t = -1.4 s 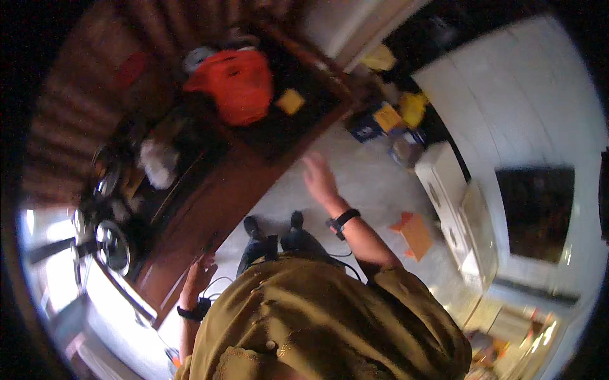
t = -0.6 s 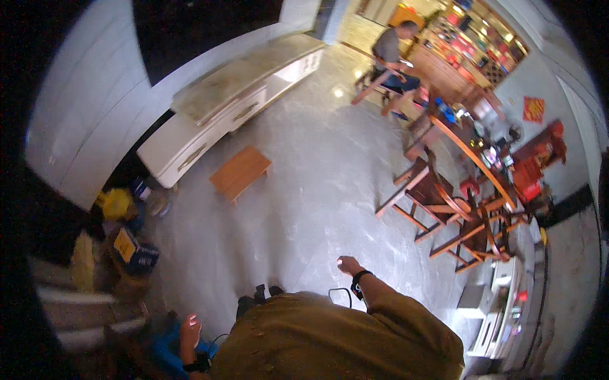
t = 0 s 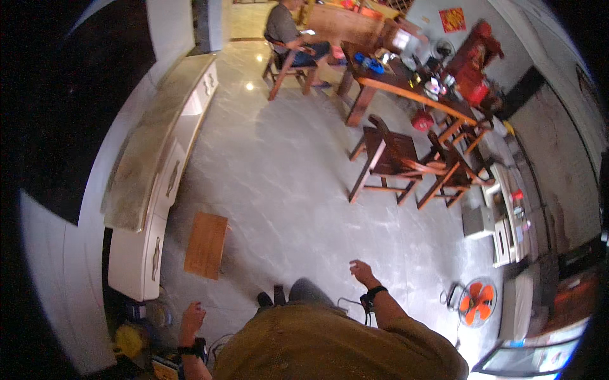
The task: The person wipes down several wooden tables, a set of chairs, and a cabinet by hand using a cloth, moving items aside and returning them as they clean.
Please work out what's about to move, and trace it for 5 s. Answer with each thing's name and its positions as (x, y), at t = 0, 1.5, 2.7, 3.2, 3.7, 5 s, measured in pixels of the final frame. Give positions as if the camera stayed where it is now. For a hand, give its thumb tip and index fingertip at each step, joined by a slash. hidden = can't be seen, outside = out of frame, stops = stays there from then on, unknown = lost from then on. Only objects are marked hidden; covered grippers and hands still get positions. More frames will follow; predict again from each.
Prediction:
small green and white striped rag: hidden (431, 93) (431, 93) (431, 93) (419, 93) (391, 78)
yellow tea strainer: hidden (411, 82) (411, 82) (411, 82) (409, 87) (373, 72)
left hand: (203, 315)/(199, 306) (302, 83)/(303, 81) (360, 55)/(362, 56) (409, 76)/(412, 75) (406, 84)/(407, 84) (373, 74)/(371, 72)
right hand: (350, 270)/(349, 267) (354, 178)/(354, 179) (393, 89)/(392, 91) (435, 97)/(437, 98) (418, 98)/(418, 93) (390, 81)/(388, 77)

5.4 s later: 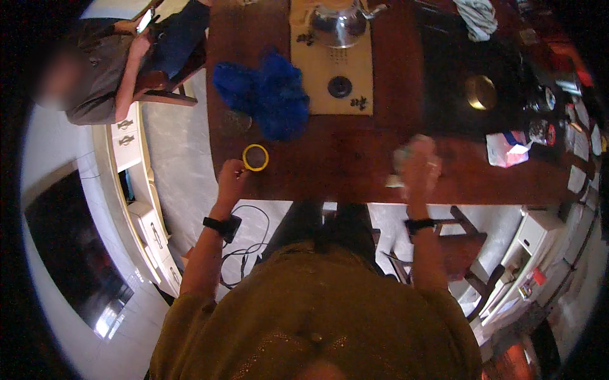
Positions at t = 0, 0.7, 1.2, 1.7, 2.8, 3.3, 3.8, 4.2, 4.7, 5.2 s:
small green and white striped rag: (407, 163) (442, 175) (461, 178) (476, 181) (556, 178) (564, 157) (548, 191) (548, 191) hidden hidden
yellow tea strainer: (255, 158) (269, 162) stops
blue cloth: (265, 95) (265, 95) (211, 77) (220, 76) (546, 202) (567, 211) (565, 208) (556, 215) (559, 225) (573, 226)
left hand: (247, 172)/(244, 166) (285, 126)/(270, 100) (191, 99)/(180, 83) unknown
right hand: (404, 160)/(410, 151) (441, 169)/(454, 158) (457, 176)/(467, 165) (477, 178)/(485, 166) (553, 176)/(558, 174) (564, 152)/(569, 148) (546, 189)/(551, 185) (544, 189)/(550, 185) (525, 188)/(523, 182) (560, 192)/(556, 185)

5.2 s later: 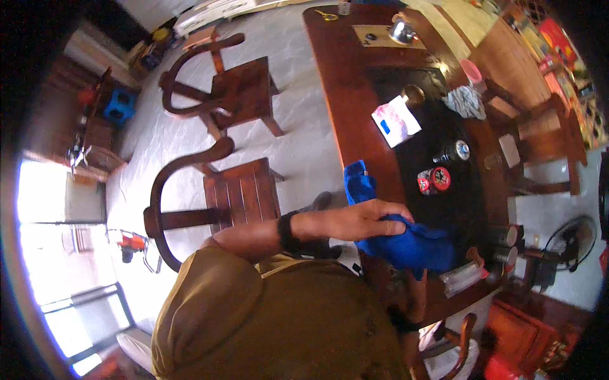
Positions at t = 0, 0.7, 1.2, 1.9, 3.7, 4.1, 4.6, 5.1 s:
small green and white striped rag: hidden (355, 268) (304, 249) (338, 251) (452, 191) (446, 205) (418, 155) (407, 227)
blue cloth: (400, 237) (200, 213) (132, 243) (189, 253) hidden hidden hidden hidden
clear jar with red lid: (434, 180) (434, 180) (434, 180) (434, 180) (434, 180) (437, 186) (396, 177) (327, 64)
left hand: (403, 234)/(410, 231) (147, 224)/(153, 212) (110, 259)/(109, 251) (163, 272)/(161, 267) (427, 197)/(440, 171) (433, 199)/(450, 178) (395, 190)/(406, 156) (332, 65)/(321, 43)
right hand: (402, 260)/(403, 253) (349, 248)/(348, 242) (297, 240)/(298, 232) (342, 243)/(344, 236) (457, 184)/(459, 179) (443, 203)/(451, 195) (410, 158)/(414, 145) (403, 227)/(405, 215)

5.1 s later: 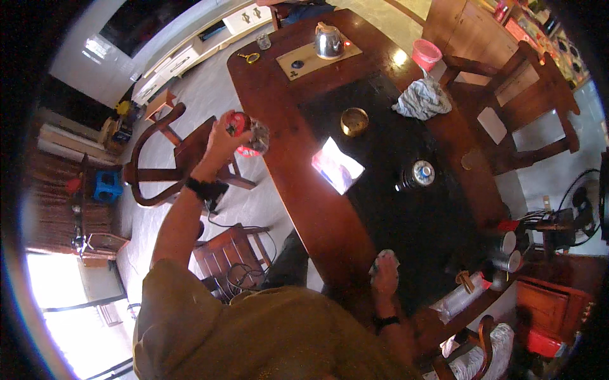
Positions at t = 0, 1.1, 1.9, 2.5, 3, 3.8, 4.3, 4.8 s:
small green and white striped rag: (383, 268) (331, 232) (343, 256) (349, 252) (356, 262) (413, 340) (410, 350) outside
clear jar with red lid: (245, 134) (259, 73) (257, 71) (257, 71) (257, 71) (257, 71) (257, 71) hidden
large grey-white cloth: (422, 99) (422, 99) (422, 99) (426, 101) (404, 36) (379, 302) (382, 300) (371, 347)
left hand: (248, 135)/(232, 112) (260, 76)/(257, 59) (348, 75)/(357, 60) (415, 106)/(423, 101) (394, 45)/(402, 44) (372, 299)/(380, 293) (360, 309)/(383, 310) (361, 350)/(375, 346)
right hand: (378, 268)/(379, 255) (320, 239)/(324, 224) (342, 252)/(357, 244) (342, 252)/(359, 242) (348, 268)/(359, 256) (407, 336)/(422, 332) (407, 350)/(417, 346) outside

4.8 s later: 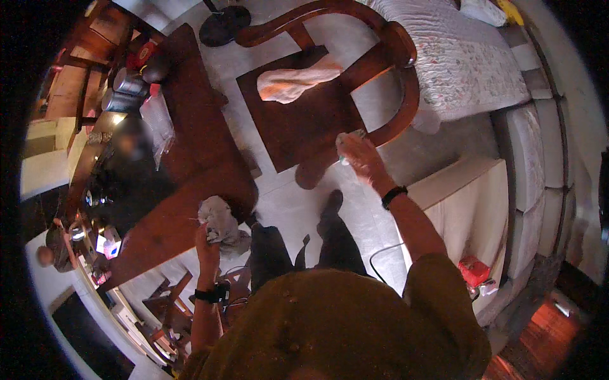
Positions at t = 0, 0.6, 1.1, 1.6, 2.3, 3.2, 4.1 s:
small green and white striped rag: (349, 146) (414, 109) (419, 92) (442, 56) (434, 4) outside (443, 27)
large grey-white cloth: (222, 224) (346, 155) (395, 110) (403, 35) (378, 65) (311, 189) (246, 245)
left hand: (217, 240)/(211, 223) (328, 177)/(328, 152) (384, 117)/(385, 93) (411, 55)/(404, 31) (369, 74)/(356, 66) (305, 203)/(292, 216) (245, 249)/(250, 251)
right hand: (350, 157)/(342, 146) (413, 98)/(411, 84) (419, 88)/(414, 79) (447, 50)/(440, 42) outside outside (435, 18)/(428, 13)

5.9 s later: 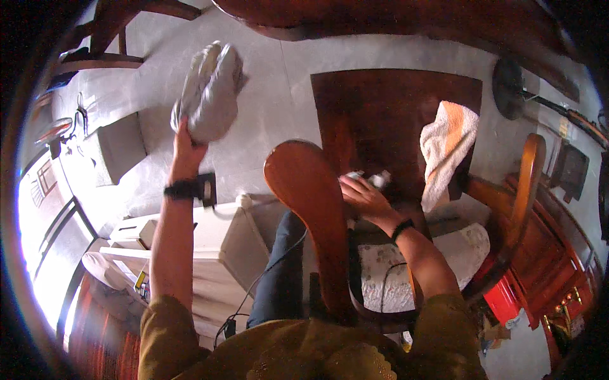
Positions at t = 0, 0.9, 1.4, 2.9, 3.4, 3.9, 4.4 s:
small green and white striped rag: (365, 184) (442, 199) (472, 312) (82, 118) (76, 70) (82, 65) (76, 55)
large grey-white cloth: (208, 92) (210, 249) (269, 364) (54, 249) hidden hidden hidden
left hand: (189, 117)/(196, 111) (178, 277)/(187, 252) (241, 368)/(245, 351) (45, 257)/(44, 239) unknown
right hand: (346, 192)/(334, 183) (452, 199)/(438, 189) (486, 319)/(493, 303) (76, 64)/(68, 93) (80, 52)/(74, 59) (90, 41)/(89, 47) (86, 33)/(85, 37)

